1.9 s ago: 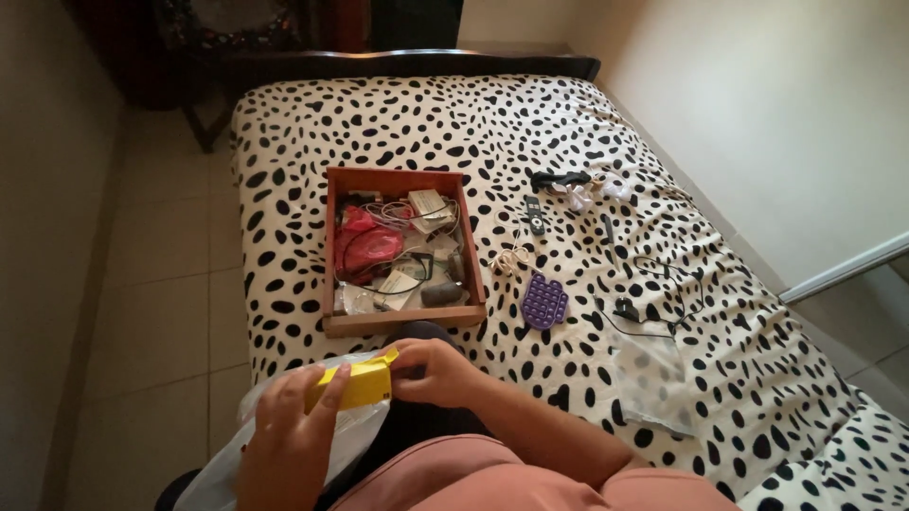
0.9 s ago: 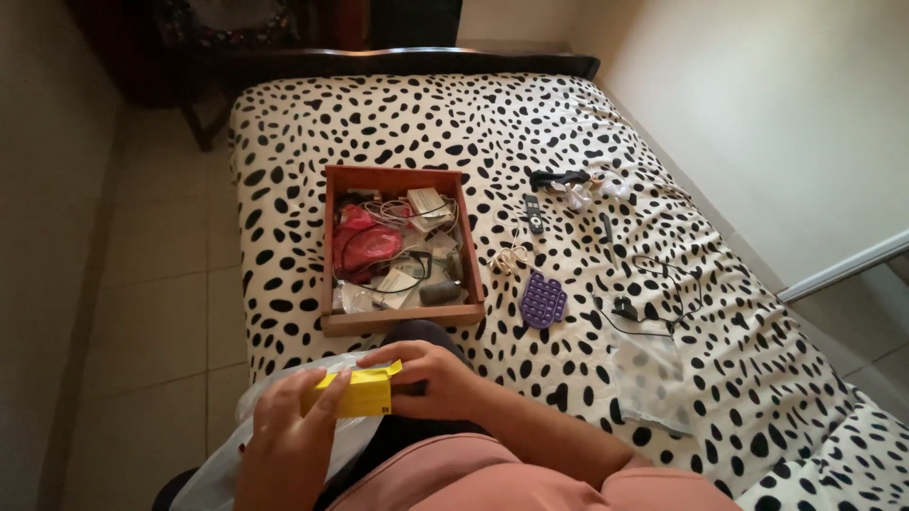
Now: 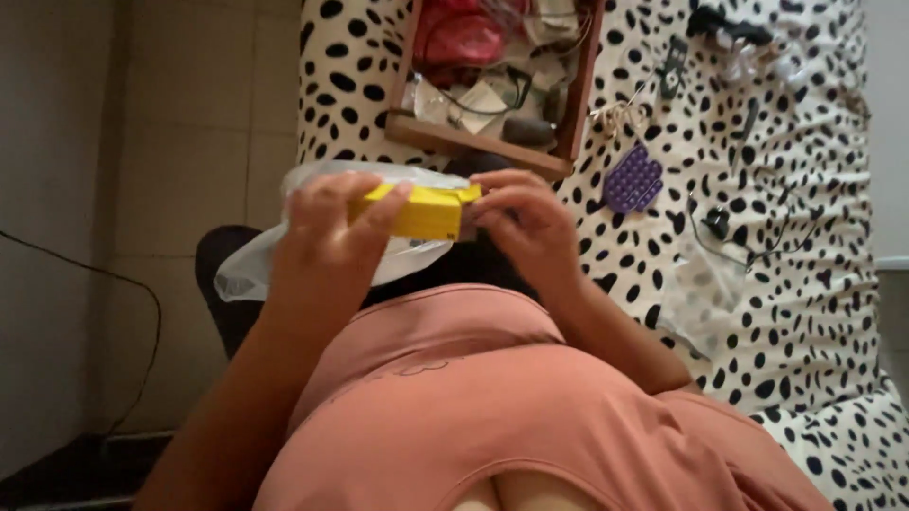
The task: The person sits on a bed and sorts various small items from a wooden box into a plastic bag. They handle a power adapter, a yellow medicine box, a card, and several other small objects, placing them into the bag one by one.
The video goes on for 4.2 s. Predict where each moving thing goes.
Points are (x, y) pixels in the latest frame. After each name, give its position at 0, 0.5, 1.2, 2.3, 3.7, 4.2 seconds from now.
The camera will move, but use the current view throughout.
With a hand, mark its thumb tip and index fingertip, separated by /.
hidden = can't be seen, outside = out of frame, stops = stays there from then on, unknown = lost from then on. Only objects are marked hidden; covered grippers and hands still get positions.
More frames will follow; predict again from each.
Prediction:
yellow medicine box: (415, 212) (376, 209) (345, 216) (342, 223) (377, 254) (381, 252)
pill blister strip: (469, 221) (484, 218) (514, 273) (543, 313) hidden hidden
left hand: (383, 209)/(409, 186) (364, 221)/(366, 183) (322, 221)/(311, 192) (310, 221)/(313, 196) (356, 250)/(349, 215) (359, 255)/(365, 223)
right hand: (477, 213)/(477, 210) (523, 206)/(519, 190) (507, 230)/(479, 234) (507, 287)/(472, 294) (555, 294)/(538, 294) (424, 260)/(431, 243)

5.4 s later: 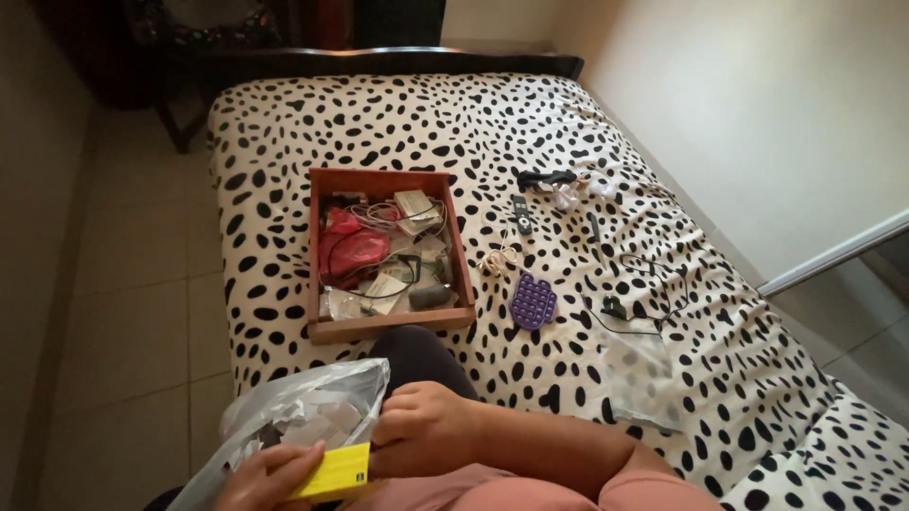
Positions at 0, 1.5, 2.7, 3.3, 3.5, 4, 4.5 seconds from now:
yellow medicine box: (327, 471) (293, 471) (322, 433) (321, 435) (318, 437) (288, 451) (324, 435)
pill blister strip: hidden (394, 433) (420, 375) (420, 373) (422, 374) (414, 382) (413, 387)
left hand: (312, 487)/(327, 455) (290, 507)/(279, 455) (280, 458)/(301, 426) (285, 458)/(293, 423) (279, 455)/(291, 423) (234, 466)/(250, 436) (273, 452)/(282, 419)
right hand: (365, 458)/(369, 465) (424, 428)/(429, 431) (429, 371)/(434, 365) (438, 357)/(438, 351) (440, 357)/(442, 352) (445, 356)/(453, 352) (420, 375)/(426, 372)

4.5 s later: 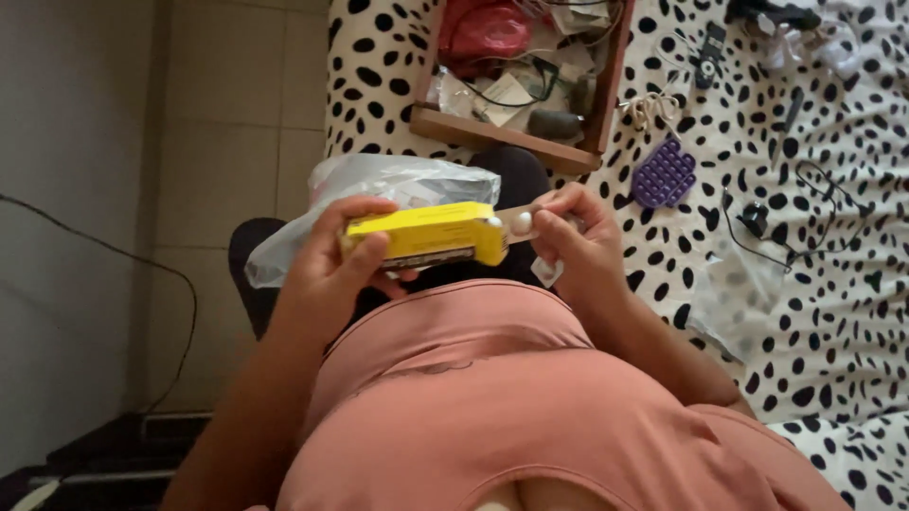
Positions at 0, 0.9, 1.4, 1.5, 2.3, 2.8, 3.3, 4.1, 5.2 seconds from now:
yellow medicine box: (423, 237) (467, 239) (468, 233) (465, 233) (435, 273) (410, 286) (381, 275) (421, 286) (418, 249)
pill blister strip: (547, 268) (527, 280) (522, 278) hidden hidden hidden hidden (483, 320) hidden
left hand: (372, 234)/(384, 202) (389, 256)/(410, 199) (396, 253)/(404, 194) (394, 255)/(404, 199) (416, 304)/(409, 242) (415, 305)/(428, 255) (391, 298)/(400, 232) (422, 288)/(442, 259) (418, 244)/(410, 210)
right hand: (538, 213)/(547, 213) (521, 229)/(523, 218) (522, 234)/(529, 224) (520, 231)/(527, 226) (497, 260)/(500, 256) (548, 274)/(522, 266) (568, 238)/(542, 237) (530, 320)/(555, 340) (434, 297)/(462, 211)

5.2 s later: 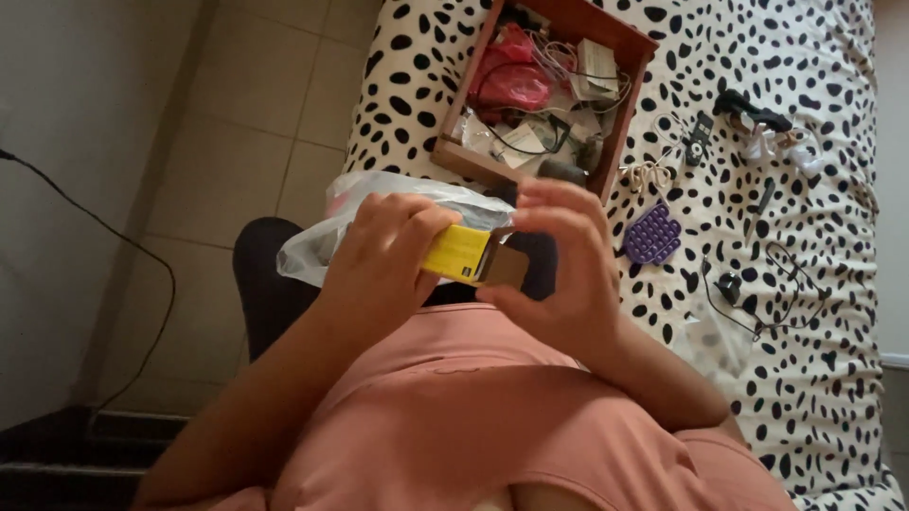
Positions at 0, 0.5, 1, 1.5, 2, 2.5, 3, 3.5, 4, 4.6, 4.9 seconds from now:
yellow medicine box: (457, 254) (449, 247) (453, 256) (451, 244) (429, 234) (431, 247) (435, 255) (435, 254) (445, 264) (479, 271) (470, 279)
left hand: (448, 254)/(449, 220) (445, 241)/(443, 206) (451, 244)/(447, 212) (452, 241)/(438, 211) (432, 237)/(426, 207) (450, 266)/(441, 219) (459, 276)/(446, 224) (457, 280)/(444, 225) (456, 302)/(449, 231) (488, 302)/(489, 239) (476, 308)/(480, 250)
right hand: (476, 294)/(512, 222) (487, 281)/(512, 232) (484, 289)/(495, 260) (484, 276)/(486, 258) (496, 253)/(492, 231) (494, 261)/(503, 251) (492, 283)/(498, 235) (495, 282)/(495, 246) (504, 293)/(510, 265) (544, 298)/(548, 260) (549, 295)/(543, 274)

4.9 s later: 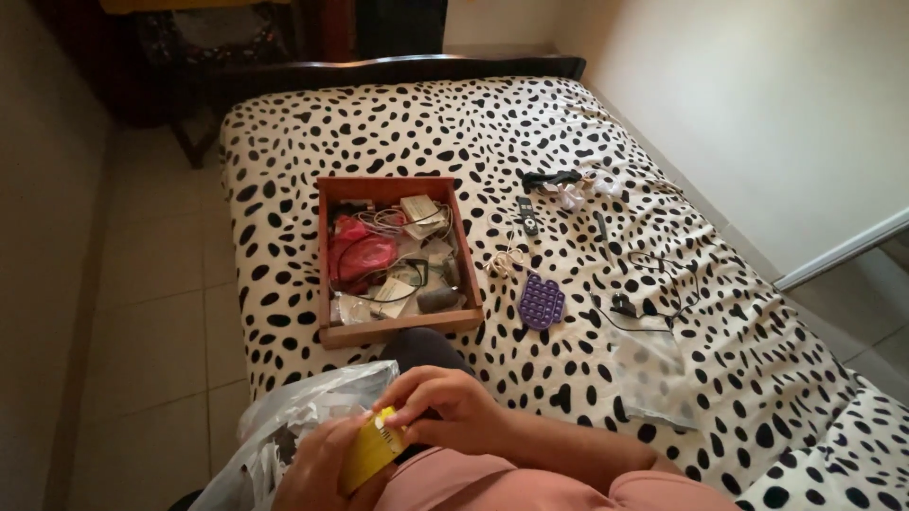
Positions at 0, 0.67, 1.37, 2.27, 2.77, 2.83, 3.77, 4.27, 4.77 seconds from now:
yellow medicine box: (372, 447) (377, 453) (595, 301) (584, 299) stops
beige photo ID card: hidden hidden hidden hidden hidden hidden hidden (407, 303) (442, 293)
left hand: (389, 470)/(366, 417) (393, 470)/(369, 419) outside/(272, 480) (269, 481)/(286, 450) (272, 481)/(289, 450) (273, 481)/(289, 452) (275, 476)/(283, 437) (273, 500)/(280, 455) (276, 496)/(279, 445)
right hand: (403, 435)/(390, 420) (409, 457)/(389, 413) (580, 283)/(584, 272) (418, 246)/(420, 249) (415, 273)/(410, 257) (415, 274)/(407, 257) (432, 289)/(434, 287) (415, 312)/(416, 289) (445, 289)/(437, 262)

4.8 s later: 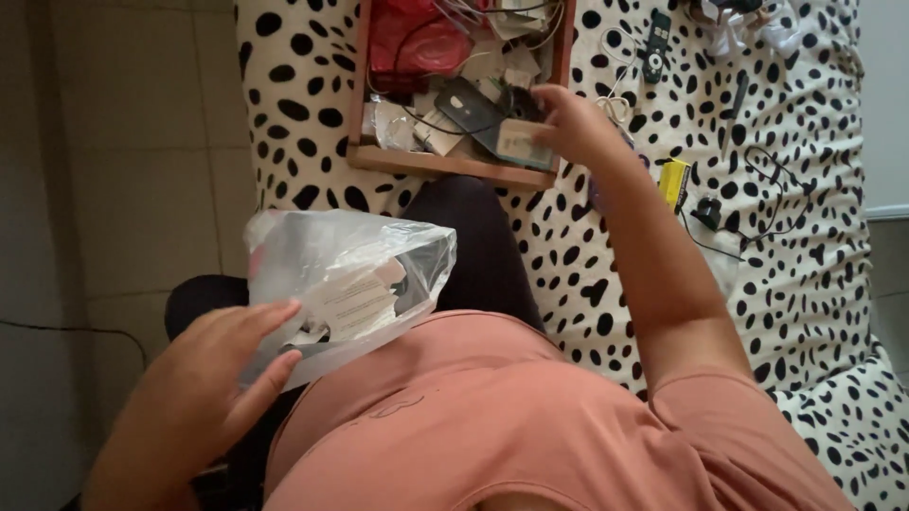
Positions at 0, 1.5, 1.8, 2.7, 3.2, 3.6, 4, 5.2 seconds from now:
beige photo ID card: (524, 142) (442, 342) (431, 348) (465, 309) (453, 327) (449, 337) (437, 343) (435, 371)
teal bank card: hidden (377, 365) (363, 363) (346, 362) (343, 442) (352, 457) (341, 459) (289, 475)
left hand: (293, 366)/(297, 304) (387, 388)/(401, 363) (373, 378)/(387, 362) (307, 365)/(318, 338) (391, 376)/(399, 342) (393, 376)/(418, 368) (374, 371)/(399, 363) (248, 425)/(298, 380)
right hand: (533, 140)/(533, 93) (490, 319)/(500, 335) (513, 367)/(490, 320) (502, 306)/(489, 310) (492, 306)/(491, 319) (485, 316)/(485, 332) (470, 330)/(473, 341) (439, 354)/(435, 345)

